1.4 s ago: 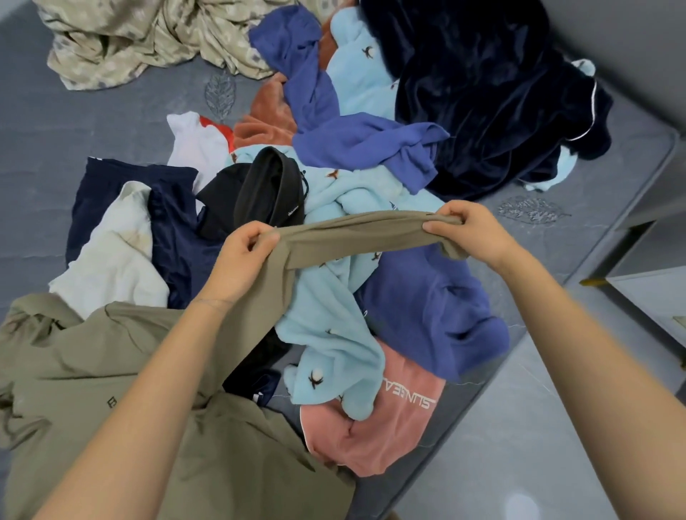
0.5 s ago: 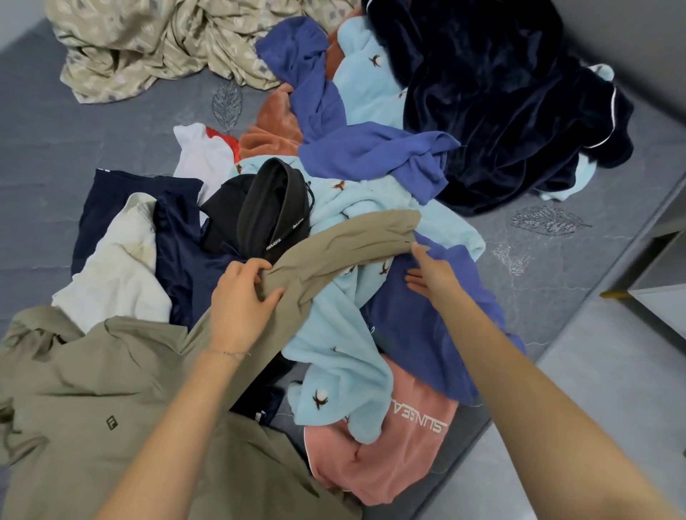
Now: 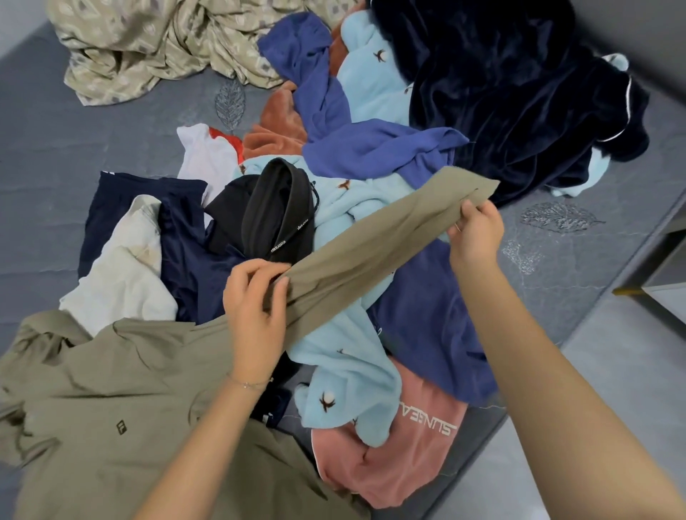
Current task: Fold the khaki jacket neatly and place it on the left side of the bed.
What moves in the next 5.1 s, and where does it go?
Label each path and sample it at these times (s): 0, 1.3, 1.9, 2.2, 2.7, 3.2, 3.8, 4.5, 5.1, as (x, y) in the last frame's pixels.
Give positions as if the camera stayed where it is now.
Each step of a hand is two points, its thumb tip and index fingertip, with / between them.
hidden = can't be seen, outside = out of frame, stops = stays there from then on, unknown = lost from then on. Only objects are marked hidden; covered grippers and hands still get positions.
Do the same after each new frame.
khaki hooded jacket: (145, 456) outside outside outside outside outside outside outside outside
left hand: (279, 276)/(281, 264) (157, 410)/(160, 407) outside outside outside outside outside outside outside
right hand: (460, 210)/(460, 202) (172, 448)/(173, 391) (147, 423)/(172, 405) (159, 423)/(180, 415) (162, 435)/(179, 425) (60, 398)/(79, 381) (63, 460)/(69, 415) outside outside

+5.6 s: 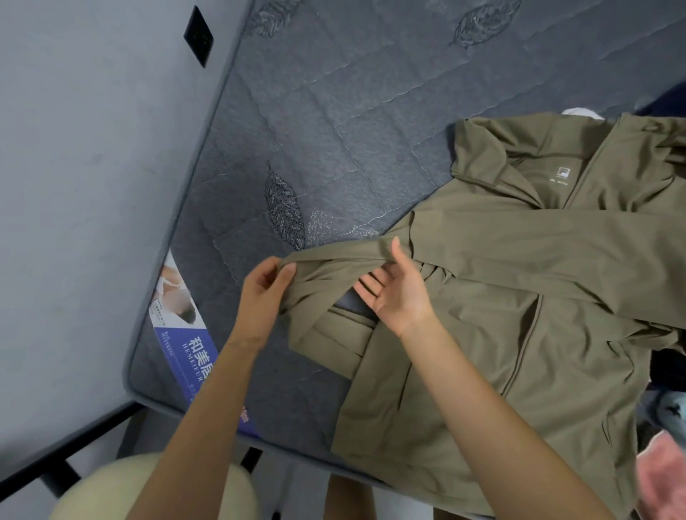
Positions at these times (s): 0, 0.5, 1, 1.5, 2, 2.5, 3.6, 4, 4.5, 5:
khaki hooded jacket: (525, 306) (501, 315) (497, 306) (507, 303) (490, 294) (486, 294) (498, 293) (551, 290) (577, 305) (575, 298)
left hand: (301, 266)/(294, 284) (250, 274)/(251, 264) (245, 304)/(247, 288) (218, 265)/(218, 258) (85, 251)/(77, 247) (103, 279)/(91, 261) (330, 252)/(339, 227) (369, 219)/(369, 211) (458, 236)/(433, 243) (518, 204)/(513, 215)
right hand: (385, 240)/(364, 247) (384, 243)/(375, 240) (366, 282)/(369, 283) (362, 275)/(361, 278) (356, 274)/(351, 276) (346, 276)/(360, 254) (324, 207)/(318, 221) (438, 203)/(427, 207) outside outside

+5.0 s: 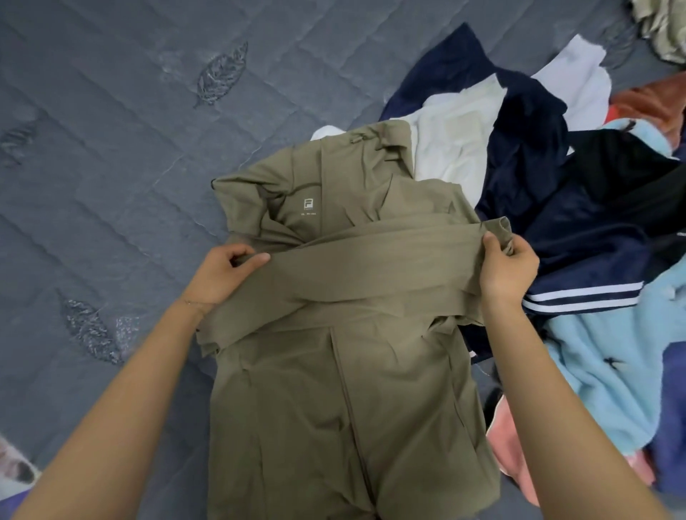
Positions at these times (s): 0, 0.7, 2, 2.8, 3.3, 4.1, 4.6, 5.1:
khaki hooded jacket: (343, 327) (348, 328) (333, 318) (331, 308) (332, 312) (326, 311) (318, 300) (311, 295)
left hand: (266, 255)/(265, 268) (336, 299)/(336, 266) (270, 223)/(248, 189) (250, 205)/(245, 217) (237, 212)/(247, 236) (297, 198)/(306, 212) (289, 155)/(277, 149) (266, 122)/(251, 114)
right hand: (489, 235)/(488, 255) (391, 266)/(408, 229) (374, 171)/(428, 129) (342, 256)/(338, 233) (324, 207)/(331, 195) (354, 184)/(322, 174) (311, 155)/(315, 157) (309, 137)/(298, 163)

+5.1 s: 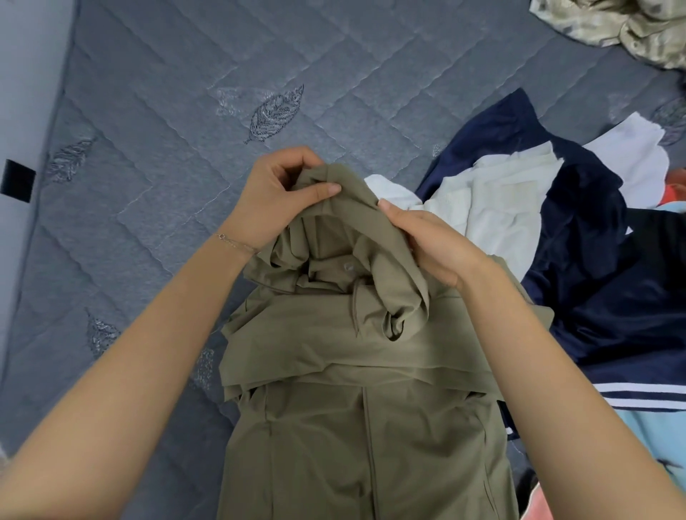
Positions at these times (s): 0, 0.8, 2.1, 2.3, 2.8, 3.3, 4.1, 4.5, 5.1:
khaki hooded jacket: (364, 370) (365, 345) (371, 353) (371, 375) (376, 434) (378, 445) (374, 425) (371, 424) (373, 471)
left hand: (338, 188)/(327, 182) (321, 158)/(323, 171) (268, 145)/(283, 139) (273, 231)/(285, 231) (340, 356)/(345, 331) (372, 416)/(343, 367) outside outside outside
right hand: (376, 204)/(359, 226) (405, 126)/(391, 115) (470, 138)/(461, 132) (459, 221)/(454, 214) (433, 343)/(424, 322) (387, 400)/(404, 346) outside outside outside

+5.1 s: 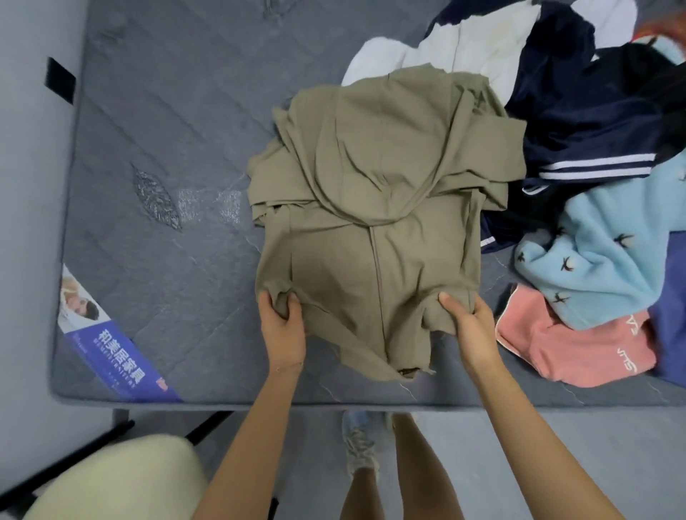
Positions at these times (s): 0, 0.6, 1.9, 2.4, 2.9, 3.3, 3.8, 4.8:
khaki hooded jacket: (375, 225) (385, 139) (378, 127) (382, 140) (378, 148) (385, 138) (384, 146) (379, 135)
left hand: (290, 292)/(289, 283) (254, 105)/(241, 101) (316, 140)/(304, 119) (267, 198)/(267, 201) (229, 193)/(231, 208) (334, 164)/(317, 143) (455, 179)/(438, 147) (438, 148)/(446, 128)
right hand: (440, 296)/(440, 292) (501, 79)/(501, 78) (381, 125)/(401, 94) (406, 197)/(448, 156) (427, 200)/(460, 166) (454, 153)/(496, 114) (480, 100)/(484, 104) (504, 76)/(505, 115)

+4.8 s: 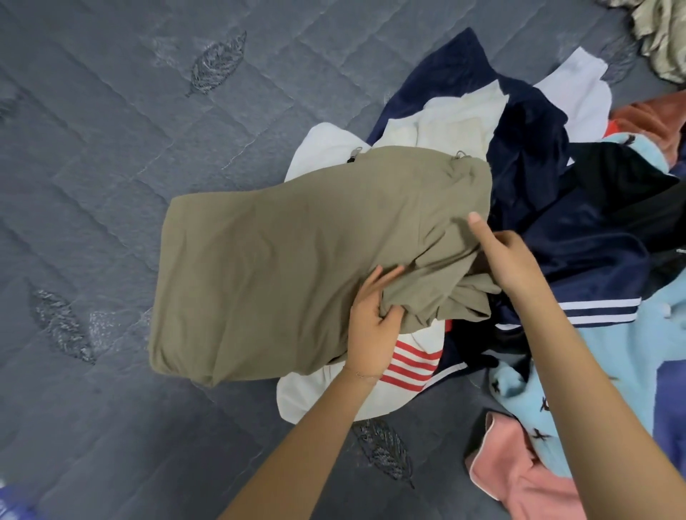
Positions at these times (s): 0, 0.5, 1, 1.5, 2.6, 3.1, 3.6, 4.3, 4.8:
khaki hooded jacket: (327, 268) (314, 271) (291, 270) (220, 281) (217, 288) (213, 292) (232, 309) (224, 353) (50, 480)
left hand: (397, 298)/(406, 267) (399, 326)/(413, 287) (374, 343)/(365, 277) (256, 287)/(225, 245) (223, 324)/(206, 288) (193, 362)/(153, 338) (199, 362)/(169, 339) (187, 388)/(190, 383) outside
right hand: (472, 212)/(475, 236) (457, 202)/(439, 227) (395, 206)/(395, 187) (210, 218)/(221, 196) (192, 275)/(205, 227) (202, 244)/(209, 181) (232, 272)/(229, 251) (240, 325)/(246, 318) (100, 473)/(105, 452)

